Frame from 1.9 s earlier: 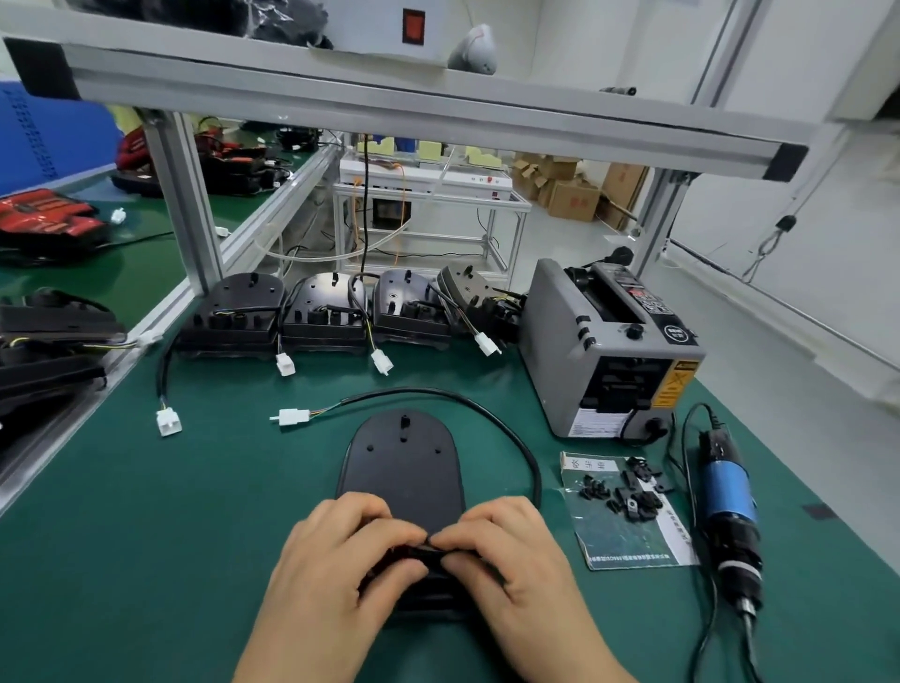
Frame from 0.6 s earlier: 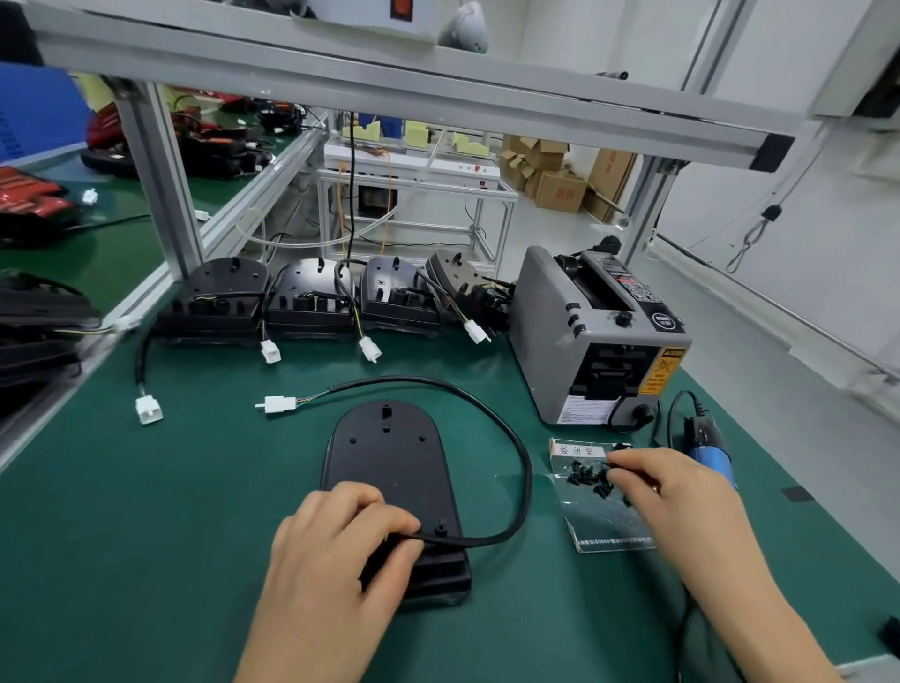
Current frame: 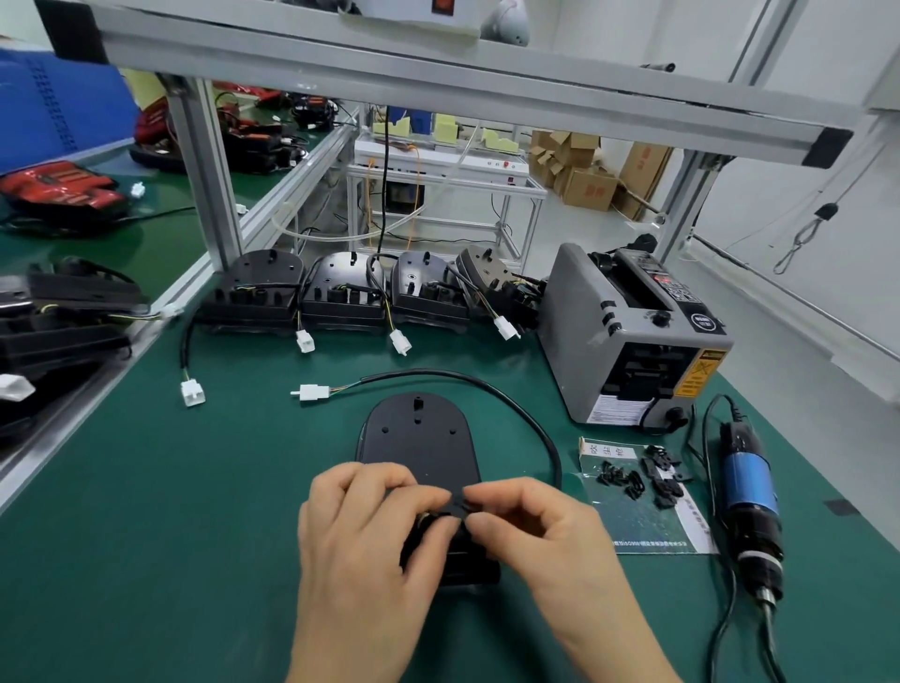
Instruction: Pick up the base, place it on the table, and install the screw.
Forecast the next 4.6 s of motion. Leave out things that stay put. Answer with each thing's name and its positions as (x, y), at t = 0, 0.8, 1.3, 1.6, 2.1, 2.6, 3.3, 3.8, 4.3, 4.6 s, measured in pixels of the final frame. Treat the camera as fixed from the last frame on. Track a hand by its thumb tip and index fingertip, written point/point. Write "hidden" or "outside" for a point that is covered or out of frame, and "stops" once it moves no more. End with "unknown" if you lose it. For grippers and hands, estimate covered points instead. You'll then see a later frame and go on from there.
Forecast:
small black cable clamp: (463, 510) (466, 527) (454, 524) (448, 520) (445, 519) (440, 523) (442, 523) hidden hidden hidden
left hand: (452, 512)/(448, 499) (458, 539)/(459, 540) (440, 524)/(435, 525) (443, 521)/(440, 529) (442, 519)/(437, 528) (418, 483)/(438, 516) (437, 541)/(440, 524) (444, 543)/(447, 520) (419, 532)/(430, 535) (421, 541)/(433, 546)
right hand: (462, 524)/(457, 501) (460, 549)/(456, 524) (454, 539)/(452, 515) (452, 534)/(450, 516) (457, 511)/(457, 506) (453, 515)/(457, 516) (446, 526)/(447, 522) (449, 533)/(441, 529) (455, 535)/(447, 534) (606, 465)/(604, 459)

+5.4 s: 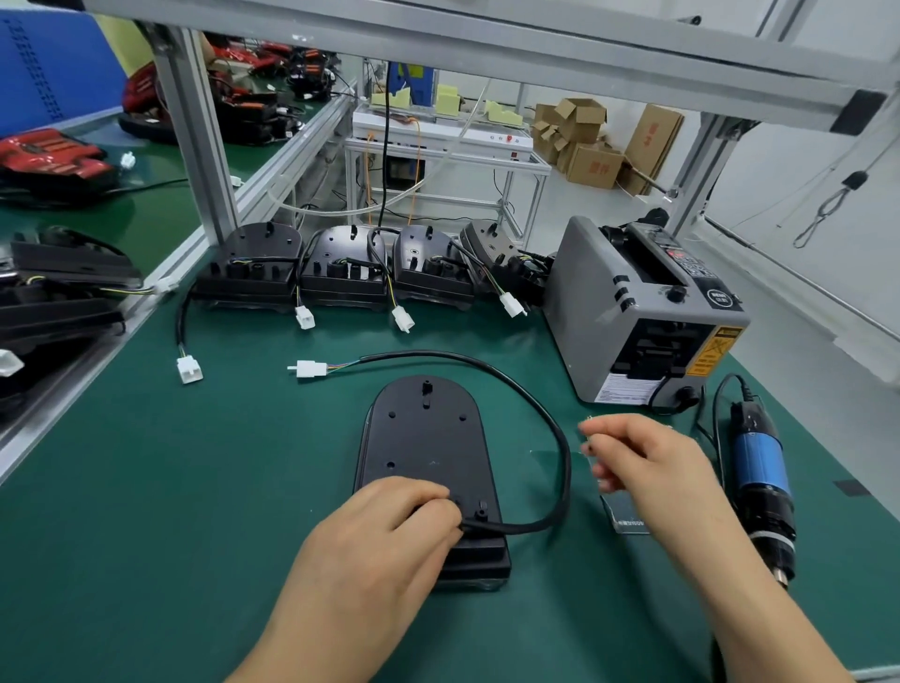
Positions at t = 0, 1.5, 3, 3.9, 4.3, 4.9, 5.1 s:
small black screw: (589, 449) hidden (459, 503) (449, 517) hidden hidden hidden
left hand: (447, 526)/(450, 526) (449, 511)/(449, 518) (453, 522)/(453, 514) (443, 526)/(442, 519) (440, 525)/(432, 534) (421, 534)/(438, 525) (422, 534)/(440, 521)
right hand: (596, 442)/(578, 432) (452, 488)/(444, 496) (453, 513)/(456, 508) (436, 519)/(442, 505) (432, 515)/(449, 495) (434, 508)/(449, 499) (437, 509)/(446, 498)

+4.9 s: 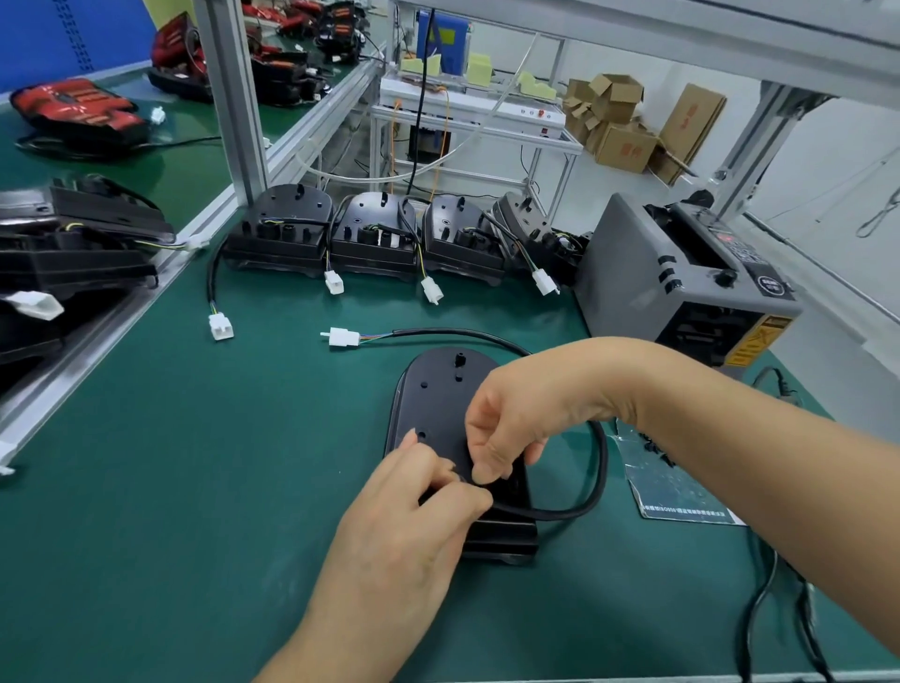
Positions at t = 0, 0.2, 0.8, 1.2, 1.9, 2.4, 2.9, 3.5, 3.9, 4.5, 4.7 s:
blue and black electric screwdriver: (833, 521) (833, 521) (833, 521) (833, 521) (855, 495) (826, 361) (588, 265) (540, 259) (531, 263) (525, 268) (519, 270)
right hand: (466, 478)/(482, 470) (468, 479)/(479, 469) (472, 447)/(479, 454) (782, 416)/(782, 427) (773, 453)/(800, 459) (790, 267)/(745, 296) (587, 191)/(576, 206) (537, 184)/(531, 189) (517, 189)/(512, 178) (496, 200)/(506, 181) (480, 204)/(482, 187)

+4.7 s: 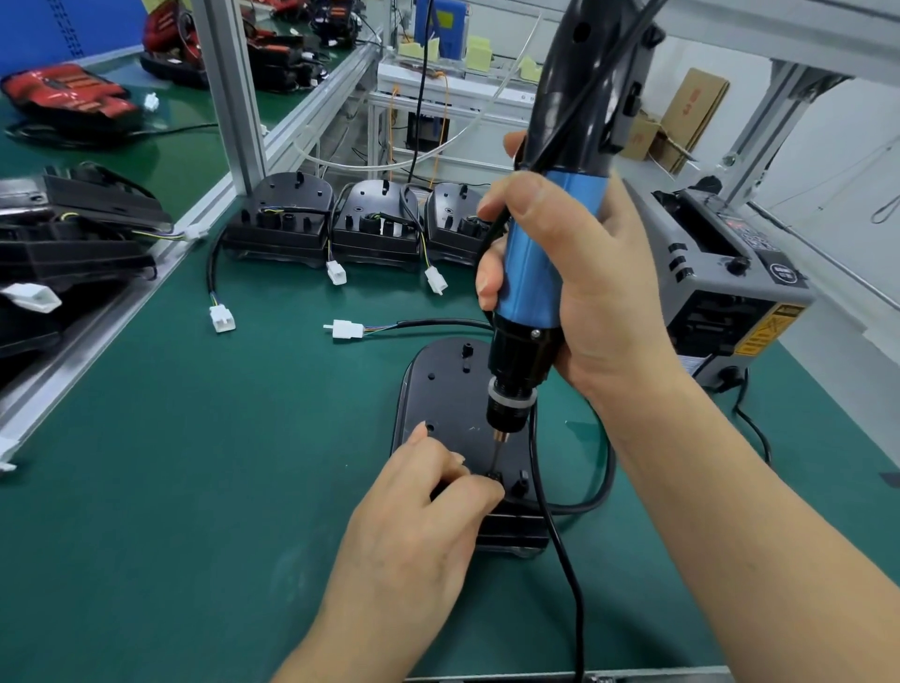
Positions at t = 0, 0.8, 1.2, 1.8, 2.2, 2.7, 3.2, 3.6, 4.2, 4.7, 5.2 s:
black plastic base with cable and white connector: (467, 444) (468, 445) (469, 444) (473, 444) (476, 445) (474, 445) (478, 444) (484, 444) stops
blue and black electric screwdriver: (546, 256) (533, 269) (653, 251) (857, 371) (799, 436) (772, 439) (767, 441) (775, 434) stops
left hand: (455, 496)/(470, 491) (457, 492)/(471, 486) (486, 490)/(482, 474) (503, 508)/(502, 486) (503, 509)/(502, 487) (502, 507)/(502, 455) (501, 498)/(503, 492) (511, 492)/(506, 482) stops
right hand: (495, 189)/(494, 171) (458, 218)/(495, 189) (599, 182)/(615, 157) (839, 298)/(830, 328) (762, 385)/(782, 414) (723, 388)/(783, 408) (743, 384)/(801, 411) (787, 300)/(781, 311) (729, 357)/(722, 357) (722, 316)/(716, 328) (726, 319)/(733, 329)

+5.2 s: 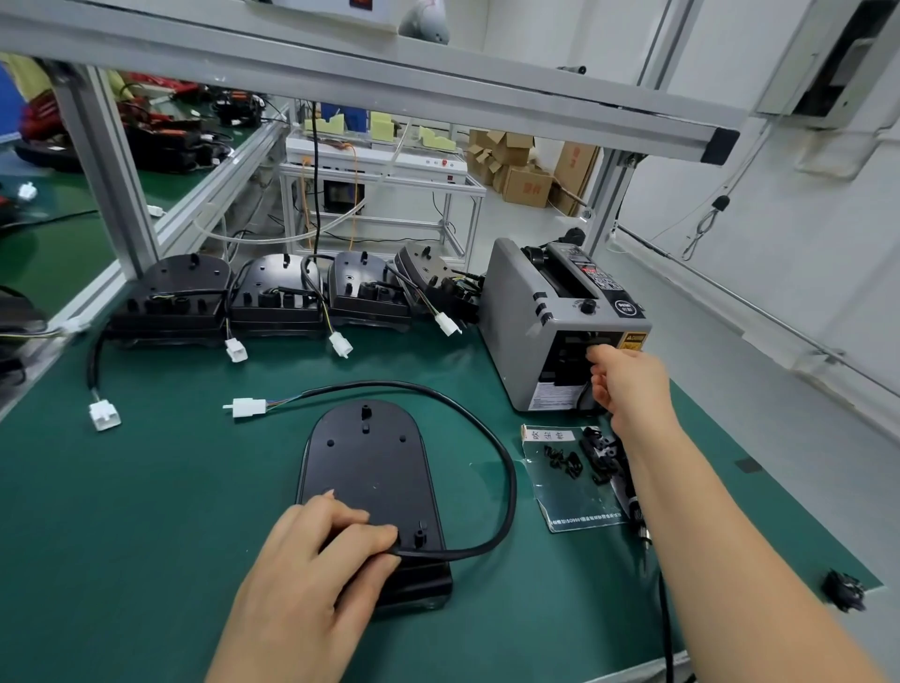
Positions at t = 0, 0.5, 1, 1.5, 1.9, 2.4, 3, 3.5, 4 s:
small piece of black tape: (588, 352) (512, 382) (331, 483) (327, 495) (329, 496) (326, 495) (328, 496) (330, 492) hidden
left hand: (396, 546)/(397, 533) (379, 543)/(396, 521) (306, 510)/(304, 459) (306, 507)/(305, 456) (306, 506)/(308, 456) (306, 510)/(308, 456) (292, 508)/(321, 464) (253, 556)/(312, 516) (251, 570)/(325, 479)
right hand: (590, 351)/(595, 358) (512, 382)/(516, 397) (335, 478)/(348, 483) (331, 483)/(343, 492) (333, 480)/(345, 491) (329, 481)/(341, 488) (326, 481)/(339, 487) (339, 465)/(335, 462) (399, 478)/(364, 463)

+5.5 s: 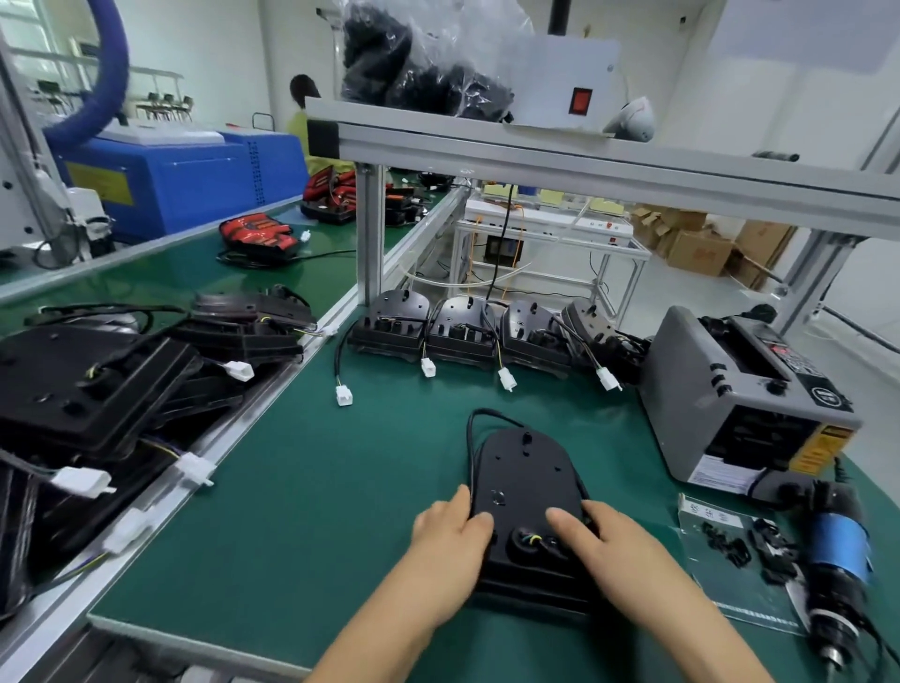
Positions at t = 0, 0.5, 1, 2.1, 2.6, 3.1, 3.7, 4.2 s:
black plastic base with cable and white connector: (532, 518) (526, 489) (460, 402) hidden hidden (141, 308) (181, 316) (181, 316)
small piece of black tape: (498, 497) (498, 479) (420, 405) hidden hidden hidden hidden hidden
left hand: (483, 504)/(474, 474) (512, 520)/(470, 482) (441, 454)/(396, 409) unknown
right hand: (547, 508)/(551, 513) (566, 478)/(561, 459) (519, 371)/(502, 355) (427, 455)/(417, 434) (434, 467)/(423, 447) (436, 475)/(424, 455) (570, 516)/(561, 487) (592, 478)/(576, 518)

